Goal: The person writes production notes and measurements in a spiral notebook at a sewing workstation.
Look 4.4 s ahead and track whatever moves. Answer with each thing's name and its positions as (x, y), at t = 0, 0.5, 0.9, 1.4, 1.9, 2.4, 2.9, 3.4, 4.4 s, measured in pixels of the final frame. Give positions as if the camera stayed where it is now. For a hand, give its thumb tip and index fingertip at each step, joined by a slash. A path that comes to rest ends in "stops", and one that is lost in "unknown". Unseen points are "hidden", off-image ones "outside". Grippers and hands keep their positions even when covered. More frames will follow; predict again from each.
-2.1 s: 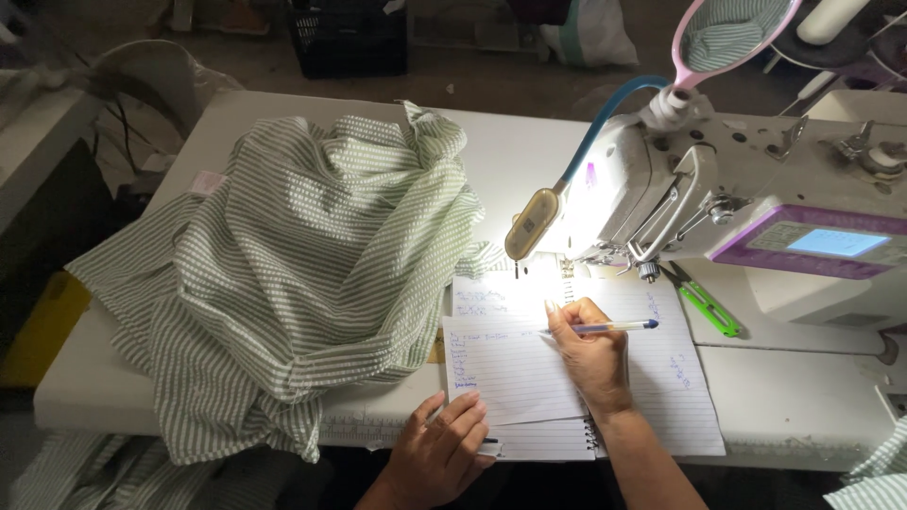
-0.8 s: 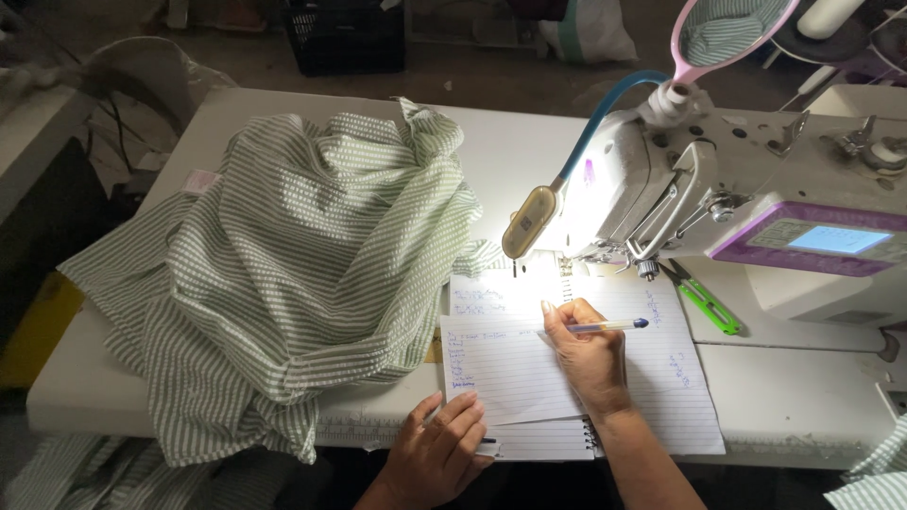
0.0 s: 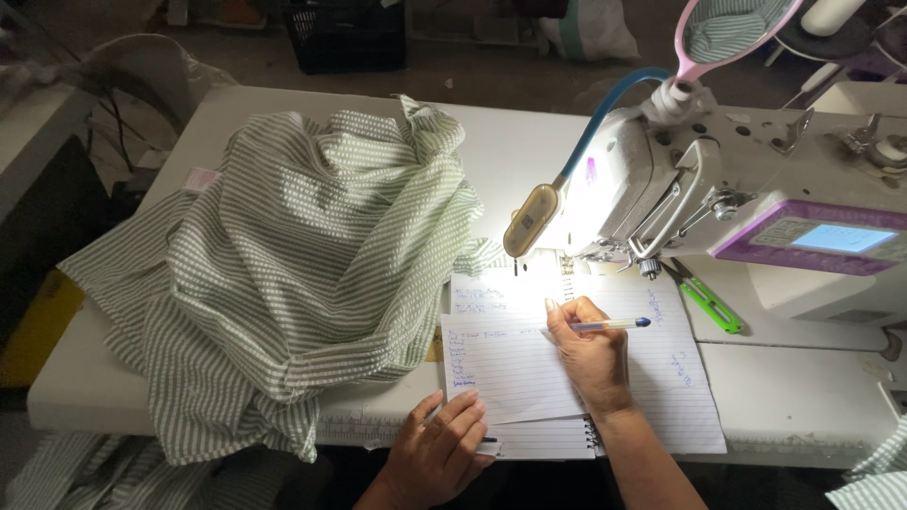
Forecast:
blue ballpoint pen: (598, 326) (602, 324) (600, 324) (600, 323) (638, 315) (627, 318) (624, 322) (618, 324) (602, 321)
right hand: (549, 305)/(559, 334) (554, 303)/(563, 333) (554, 303)/(564, 333) (557, 303)/(566, 333) (590, 290)/(590, 312) (575, 296)/(581, 313) (571, 297)/(583, 313) (561, 299)/(578, 316) (551, 300)/(555, 323)

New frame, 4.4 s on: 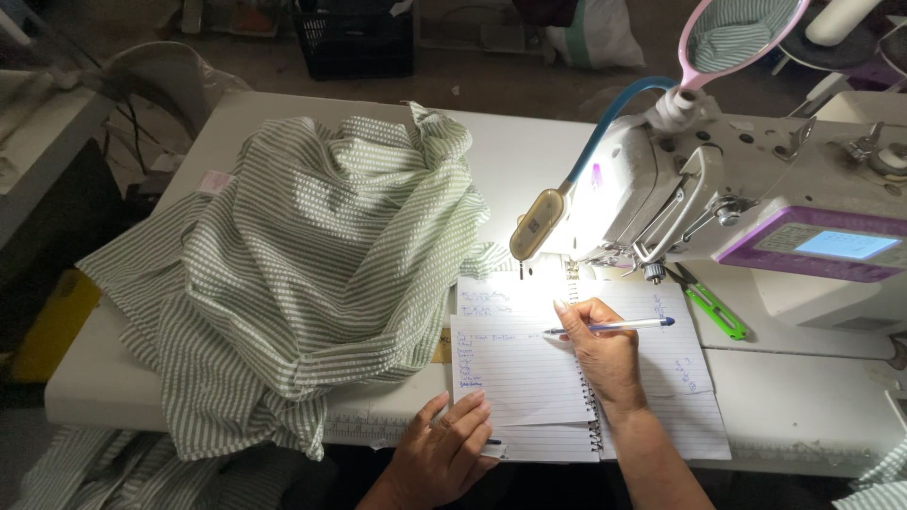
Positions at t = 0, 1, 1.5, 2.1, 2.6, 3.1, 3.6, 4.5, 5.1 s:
blue ballpoint pen: (609, 327) (615, 323) (622, 323) (594, 453) (540, 443) (525, 458) (523, 468) (614, 395) (587, 387)
left hand: (495, 464)/(489, 430) (496, 464)/(489, 429) (485, 445)/(485, 425) (485, 455)/(483, 428) (485, 456)/(483, 425) (480, 445)/(479, 426) (477, 441)/(476, 435) (492, 448)/(490, 421) (490, 444)/(492, 423)
right hand: (558, 305)/(562, 328) (568, 302)/(572, 331) (570, 302)/(578, 317) (543, 415)/(547, 439) (514, 416)/(483, 387) (490, 423)/(460, 393) (474, 425)/(457, 399) (578, 354)/(557, 344) (552, 358)/(546, 338)

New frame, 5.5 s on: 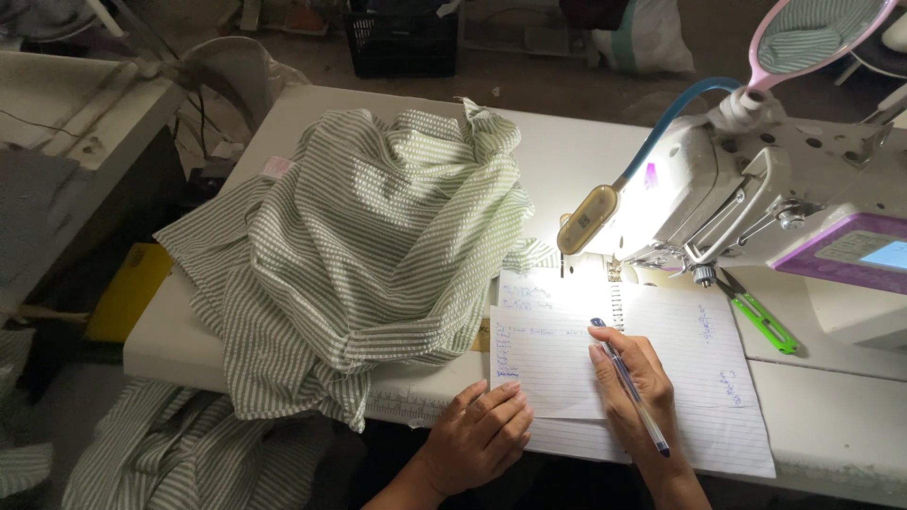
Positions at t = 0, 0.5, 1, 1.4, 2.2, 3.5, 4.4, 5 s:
blue ballpoint pen: (631, 388) (629, 388) (629, 389) (629, 389) (628, 388) (594, 377) stops
right hand: (596, 354)/(589, 335) (596, 355)/(590, 336) (595, 355)/(588, 335) (595, 354)/(589, 336) (596, 355)/(589, 335) (562, 369)/(591, 320) (566, 365)/(580, 323) (567, 364)/(583, 322)

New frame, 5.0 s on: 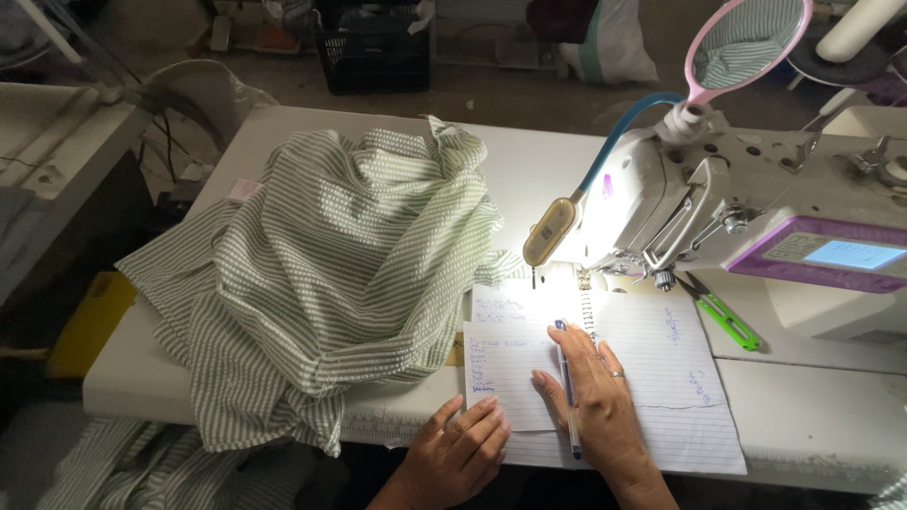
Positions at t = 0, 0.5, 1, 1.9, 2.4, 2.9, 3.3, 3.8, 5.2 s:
blue ballpoint pen: (568, 390) (578, 384) (670, 435) outside (678, 495) (635, 372) stops
loose sheet of lined paper: (530, 377) (537, 375) (531, 389) (531, 389) (531, 389) (532, 421) (532, 420) (537, 421) (533, 457)
left hand: (503, 453)/(508, 428) (503, 453)/(509, 427) (501, 454)/(502, 427) outside (528, 502)/(517, 444) (488, 459)/(497, 435) (487, 460)/(495, 437) (489, 478)/(482, 446) (478, 446)/(483, 442)
right hand: (540, 375)/(552, 334) (542, 376)/(570, 326) (632, 389)/(622, 387) outside (656, 465)/(615, 463) (614, 391)/(627, 358) (568, 429)/(592, 379) (590, 410)/(594, 378) (597, 445)/(594, 426)

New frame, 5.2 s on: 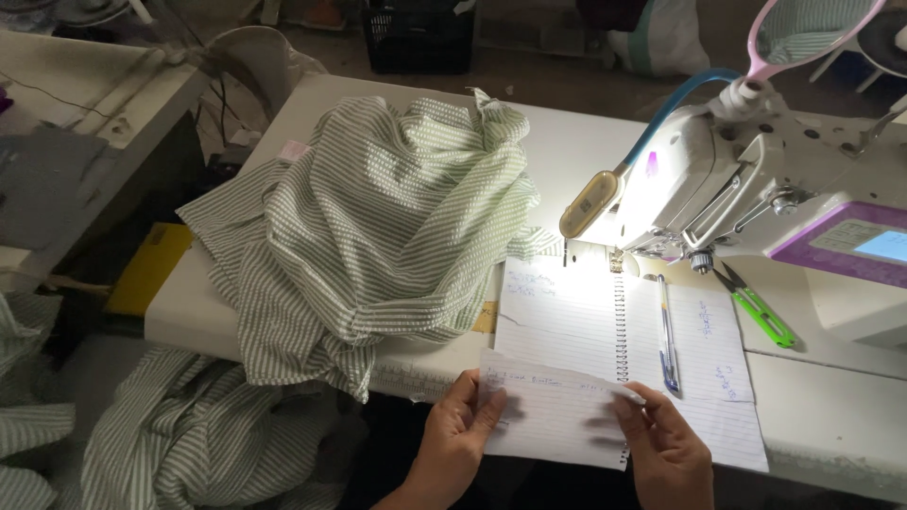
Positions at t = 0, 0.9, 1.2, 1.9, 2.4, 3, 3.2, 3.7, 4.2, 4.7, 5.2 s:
loose sheet of lined paper: (556, 411) (560, 422) (561, 444) (535, 449) (540, 456) (542, 458) (542, 458) (538, 440) (562, 406) (560, 411) (553, 419)
left hand: (504, 394)/(509, 392) (494, 391)/(498, 373) (535, 457)/(541, 389) (543, 448)/(560, 416) (540, 440)/(548, 417) (522, 419)/(537, 418) (523, 419)/(536, 424) (512, 398)/(522, 404) (536, 426)/(533, 404) (528, 426)/(536, 413) (529, 426)/(540, 396)
right hand: (620, 405)/(618, 388) (637, 406)/(616, 404) (604, 448)/(590, 439) (547, 444)/(556, 424) (562, 437)/(581, 402) (571, 434)/(585, 397) (571, 436)/(585, 399) (561, 445)/(569, 403) (584, 426)/(597, 389) (578, 432)/(586, 394) (569, 437)/(568, 412)

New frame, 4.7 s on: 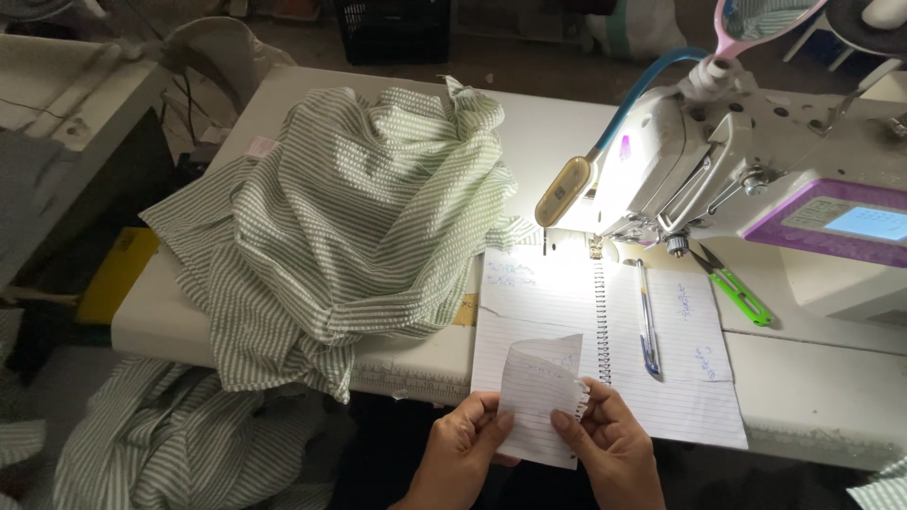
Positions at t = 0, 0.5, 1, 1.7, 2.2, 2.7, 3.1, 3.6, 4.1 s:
loose sheet of lined paper: (541, 399) (534, 408) (531, 415) (540, 421) (541, 421) (541, 418) (543, 410) (541, 416) (542, 426)
left hand: (510, 416)/(518, 402) (510, 417)/(520, 386) (508, 423)/(506, 353) (504, 425)/(522, 404) (510, 458)/(532, 446) (524, 447)/(513, 433) (526, 435)/(515, 382) (518, 424)/(517, 416) (511, 421)/(510, 421)
right hand: (560, 419)/(568, 381) (552, 425)/(551, 400) (548, 431)/(547, 403) (566, 435)/(555, 419) (556, 473)/(554, 442) (555, 446)/(560, 436) (550, 437)/(570, 421) (553, 434)/(574, 389) (552, 435)/(557, 405)

